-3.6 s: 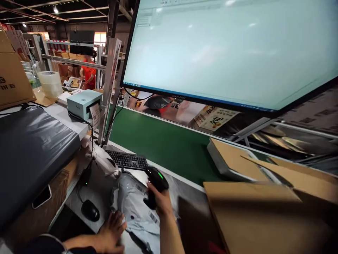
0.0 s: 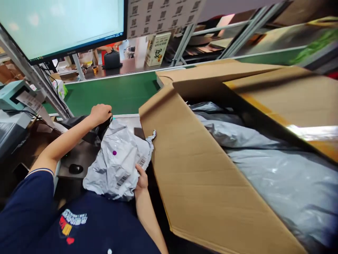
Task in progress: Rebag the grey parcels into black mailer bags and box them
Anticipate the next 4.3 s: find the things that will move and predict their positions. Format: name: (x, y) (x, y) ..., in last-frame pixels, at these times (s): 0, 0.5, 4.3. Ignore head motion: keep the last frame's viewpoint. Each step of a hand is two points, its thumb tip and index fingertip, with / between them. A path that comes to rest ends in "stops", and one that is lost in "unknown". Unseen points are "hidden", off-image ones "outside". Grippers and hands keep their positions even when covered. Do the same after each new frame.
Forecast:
grey plastic parcel: (118, 161) (115, 165) (114, 152)
black mailer bag: (87, 127) (107, 128) (81, 143)
left hand: (109, 114)/(108, 114) (121, 129)/(119, 132) unknown
right hand: (134, 163)/(131, 159) (118, 168)/(118, 158) (127, 154)/(122, 154)

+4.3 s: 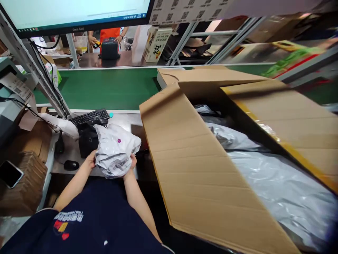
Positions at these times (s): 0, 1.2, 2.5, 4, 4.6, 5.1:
grey plastic parcel: (115, 150) (103, 128) (112, 146) (103, 140) (103, 159) (106, 158)

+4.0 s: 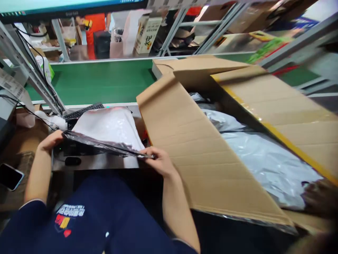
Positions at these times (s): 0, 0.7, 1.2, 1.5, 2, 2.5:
grey plastic parcel: (106, 132) (104, 151) (107, 151) (104, 141) (108, 139) (108, 137)
left hand: (67, 133)/(66, 135) (78, 165)/(79, 150) unknown
right hand: (141, 157)/(150, 159) (132, 169)/(130, 156) (123, 164)/(118, 161) (125, 149)/(124, 150) (124, 140)/(127, 137) (118, 133)/(119, 130)

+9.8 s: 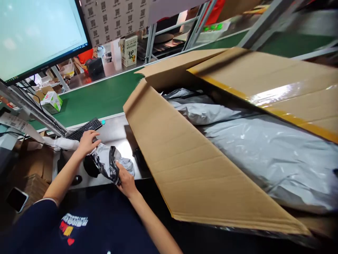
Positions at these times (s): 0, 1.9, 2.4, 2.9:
grey plastic parcel: (112, 163) hidden (101, 156) (103, 160)
black mailer bag: (92, 161) (90, 145) (80, 150) (89, 145)
left hand: (100, 141)/(100, 137) (91, 132)/(87, 138) (89, 131)/(80, 139) (97, 138)/(98, 140)

